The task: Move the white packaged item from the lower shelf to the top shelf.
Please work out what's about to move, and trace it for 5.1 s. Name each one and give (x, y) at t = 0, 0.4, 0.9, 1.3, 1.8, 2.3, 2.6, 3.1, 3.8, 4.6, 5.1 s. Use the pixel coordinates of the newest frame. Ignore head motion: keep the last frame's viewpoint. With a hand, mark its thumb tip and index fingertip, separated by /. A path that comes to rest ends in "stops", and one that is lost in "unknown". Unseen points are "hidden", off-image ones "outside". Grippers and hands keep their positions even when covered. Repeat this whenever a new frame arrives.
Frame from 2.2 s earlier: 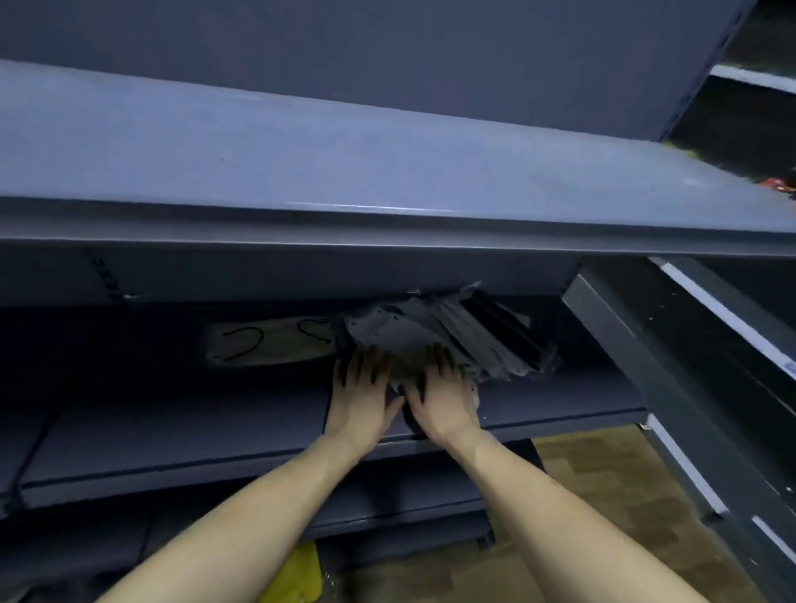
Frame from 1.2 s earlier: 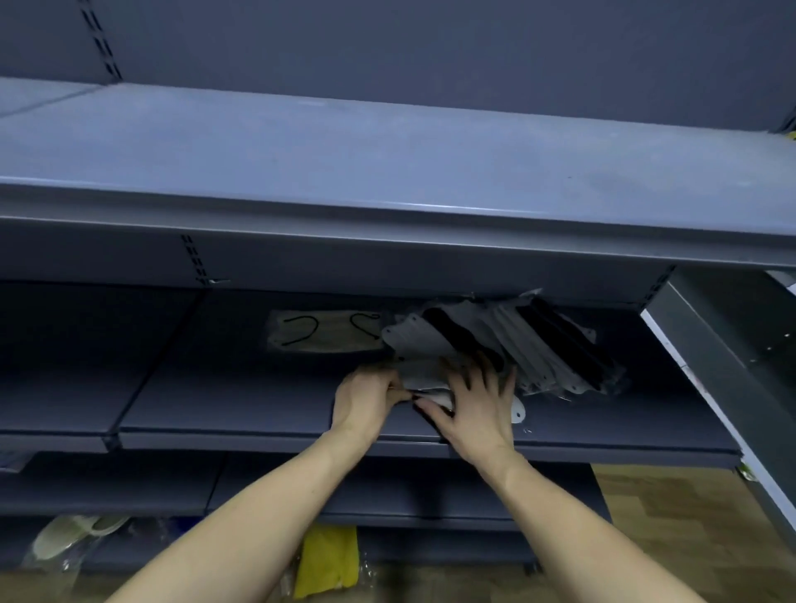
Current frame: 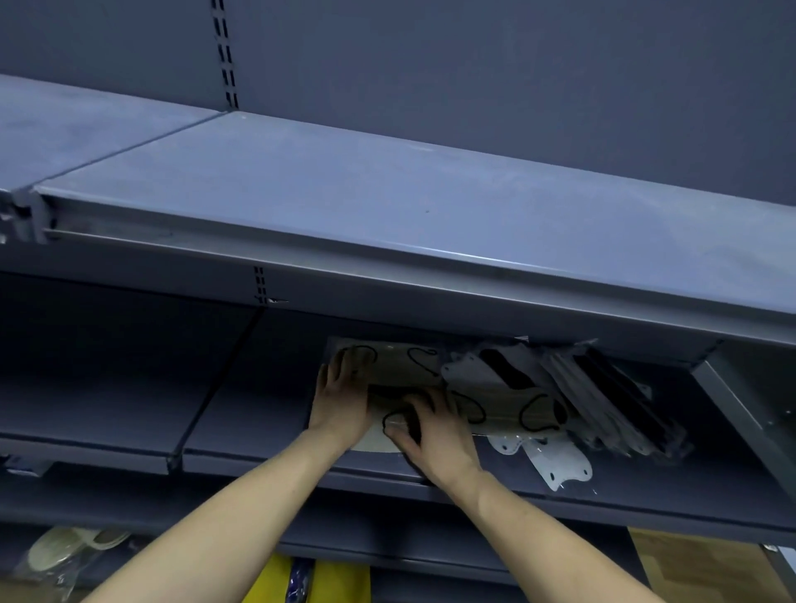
cream packaged mask with black loops: (388, 363) (392, 364) (389, 363) (383, 372) (374, 398) (381, 406) (378, 406) (372, 406) hidden hidden hidden
cream packaged mask with black loops: (377, 426) (383, 422) (382, 417) (382, 409) (382, 425) (382, 429) (382, 431) (387, 437) (387, 437) hidden hidden
cream packaged mask with black loops: (504, 409) (504, 409) (504, 409) (504, 409) (504, 409) (504, 409) (509, 411) (506, 411) (413, 399) (381, 393) (375, 408)
left hand: (378, 392)/(369, 348) (395, 385)/(384, 357) (353, 380)/(360, 370) (356, 377)/(361, 360) (398, 420)/(358, 376) (396, 422)/(385, 386) (384, 415)/(388, 379) (446, 435)/(451, 393) (375, 403)/(392, 389) (372, 410)/(357, 406) (392, 420)/(373, 406)
right hand: (392, 424)/(404, 404) (406, 420)/(404, 408) (407, 425)/(409, 412) (405, 425)/(423, 404) (392, 429)/(417, 398) (405, 422)/(421, 393) (465, 425)/(482, 401) (488, 420)/(487, 418) (447, 418)/(437, 391) (406, 420)/(421, 384) (404, 427)/(415, 427)

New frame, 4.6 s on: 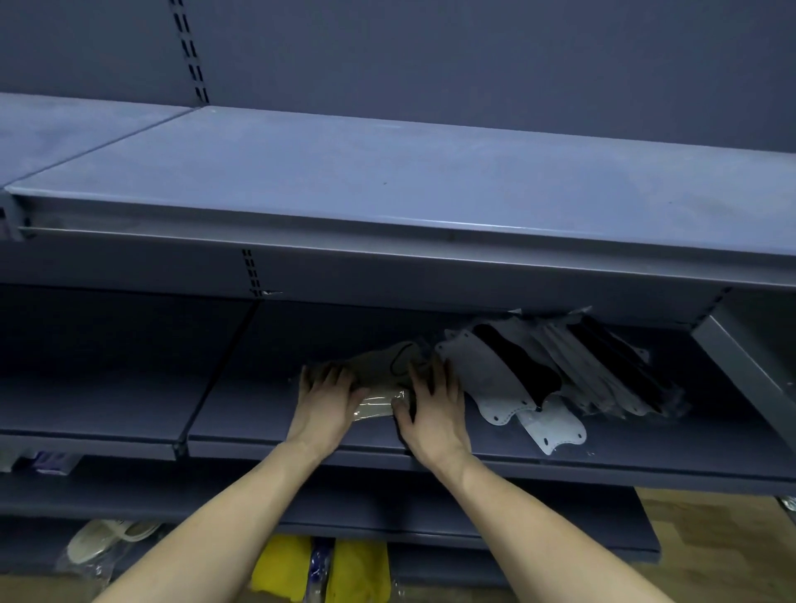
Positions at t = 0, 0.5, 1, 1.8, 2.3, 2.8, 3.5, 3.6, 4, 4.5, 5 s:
cream packaged mask with black loops: (373, 372) (368, 386) (366, 382) (353, 380) (353, 380) (353, 380) (312, 377) (305, 375) (288, 366) stops
black packaged mask with white back: (483, 375) (483, 375) (481, 362) (483, 359) (465, 367) (462, 382) (420, 396) (415, 395) (416, 391) (454, 415) hidden
black packaged mask: (519, 363) (519, 363) (519, 363) (519, 363) (519, 363) (519, 363) (519, 363) (519, 363) (519, 363) (488, 371) (454, 403)
left hand: (364, 388)/(352, 386) (384, 396)/(367, 385) (396, 398)/(391, 372) (431, 358)/(433, 339) (424, 367)/(420, 326) (440, 374)/(420, 331) (373, 385)/(385, 361) (365, 385)/(380, 358) (376, 363)/(380, 341) (451, 409)/(432, 370) (459, 423)/(441, 398)
right hand: (399, 395)/(412, 361) (397, 402)/(408, 402) (479, 390)/(493, 381) (490, 383)/(514, 359) (458, 401)/(485, 356) (489, 397)/(482, 366) (442, 409)/(444, 395) (434, 416)/(437, 396) (433, 414)/(436, 396) (503, 392)/(501, 369) (473, 416)/(456, 392)

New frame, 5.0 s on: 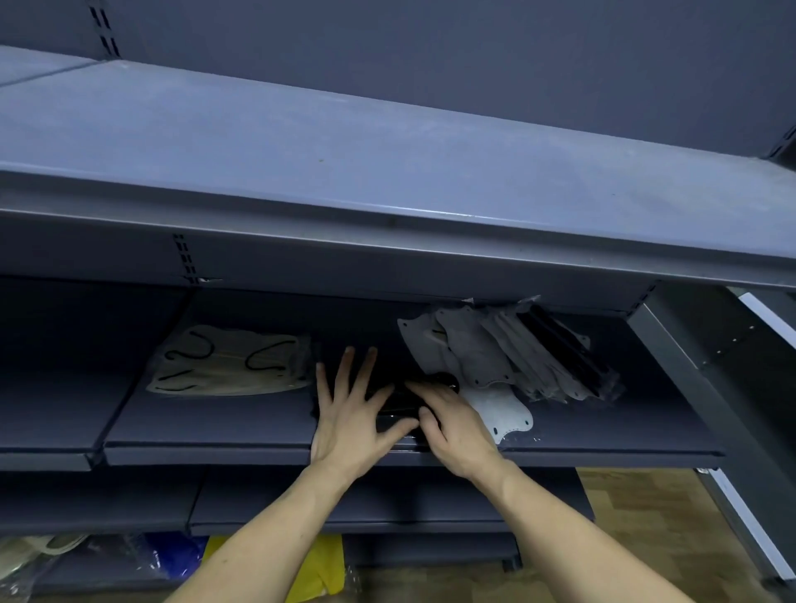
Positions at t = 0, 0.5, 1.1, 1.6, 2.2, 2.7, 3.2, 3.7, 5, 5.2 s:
cream packaged mask with black loops: (230, 361) (230, 361) (230, 361) (230, 361) (230, 361) (230, 361) (230, 361) (230, 361) (222, 379) (220, 386)
cream packaged mask with black loops: hidden hidden (468, 336) (468, 336) (468, 336) (468, 336) (451, 353) (385, 329) (218, 369) (215, 376)
black packaged mask with white back: (473, 348) (455, 346) (414, 379) (401, 364) (389, 395) (393, 400) stops
left hand: (410, 415)/(393, 390) (374, 403)/(380, 388) (377, 401)/(382, 392) (356, 383)/(364, 377) (340, 424)/(357, 406) (391, 396)/(385, 374) (392, 397)/(385, 376) (359, 383)/(349, 349) (211, 411)/(211, 352) (206, 415)/(209, 356)
right hand: (424, 407)/(407, 383) (446, 381)/(462, 359) (460, 395)/(446, 373) (416, 391)/(444, 344) (395, 428)/(411, 392) (439, 379)/(449, 348) (446, 376)/(441, 361) (402, 347)/(382, 316) (229, 405)/(253, 327) (227, 402)/(246, 334)

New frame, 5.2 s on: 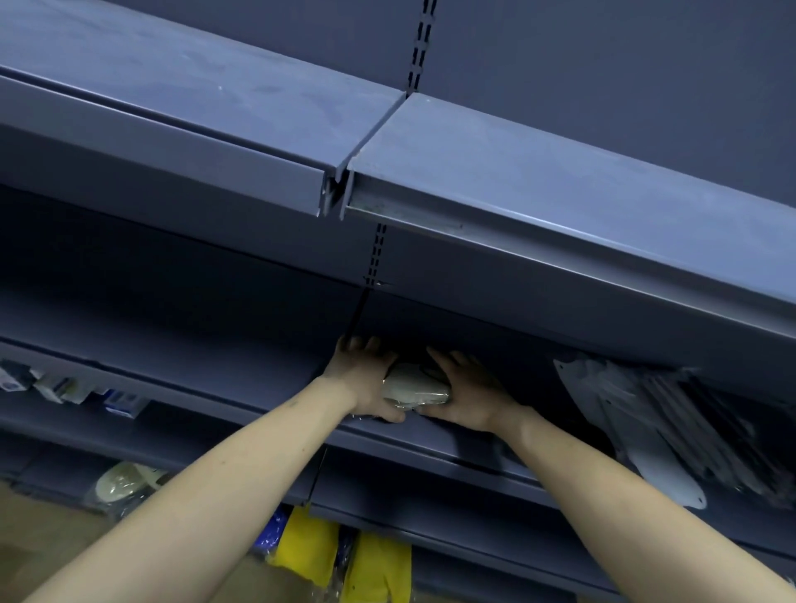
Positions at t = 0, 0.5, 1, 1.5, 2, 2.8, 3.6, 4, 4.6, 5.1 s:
cream packaged mask with black loops: (410, 390) (406, 400) (388, 431) (228, 552) outside outside outside outside outside outside
cream packaged mask with black loops: (413, 382) (406, 395) (389, 430) (212, 576) outside outside outside outside outside outside
left hand: (401, 416)/(396, 359) (350, 401)/(381, 368) (321, 448)/(361, 391) outside/(176, 533) outside outside outside outside outside outside
right hand: (417, 407)/(430, 345) (410, 413)/(422, 362) (434, 454)/(426, 386) (303, 550)/(282, 478) outside outside outside outside outside outside

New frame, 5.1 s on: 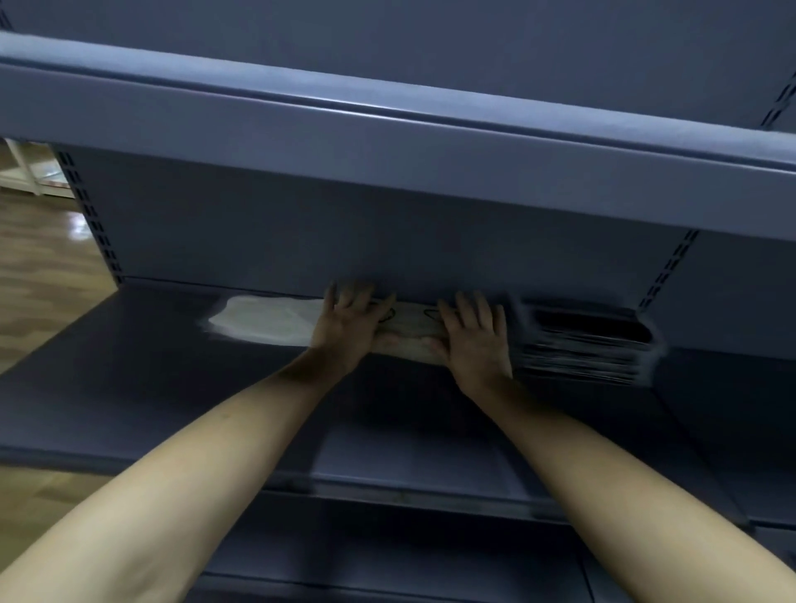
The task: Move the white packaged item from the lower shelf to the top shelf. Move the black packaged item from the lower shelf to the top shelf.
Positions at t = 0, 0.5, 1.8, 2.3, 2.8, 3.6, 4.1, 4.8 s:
left hand: (389, 331)/(391, 288) (411, 346)/(407, 304) outside outside outside outside outside outside
right hand: (428, 336)/(444, 299) (415, 341)/(435, 300) outside outside outside outside outside outside

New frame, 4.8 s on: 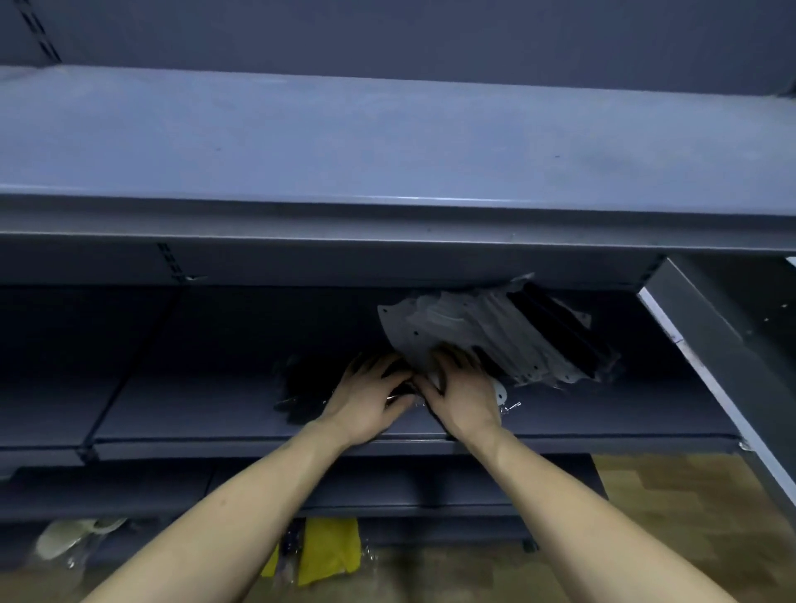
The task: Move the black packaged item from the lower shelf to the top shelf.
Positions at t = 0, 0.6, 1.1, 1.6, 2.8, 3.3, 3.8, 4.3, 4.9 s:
black packaged mask with white back: (338, 385) (269, 371) (217, 343) stops
white packaged masks: (435, 351) (404, 347) (373, 362) (373, 371) (370, 392) (359, 392) (350, 375) (372, 384) (372, 384)
left hand: (414, 396)/(413, 378) (341, 375)/(357, 360) (278, 376)/(295, 329) (347, 386)/(349, 379) (336, 386)/(340, 380) (357, 449)/(355, 380) (354, 398)/(354, 393) (328, 373)/(356, 324) (378, 386)/(351, 335)
right hand: (417, 377)/(434, 358) (403, 371)/(410, 353) (391, 400)/(380, 379) (397, 380)/(405, 367) (393, 363)/(406, 343) (380, 377)/(393, 347) (384, 413)/(384, 385) (430, 347)/(433, 339) (392, 377)/(394, 348)

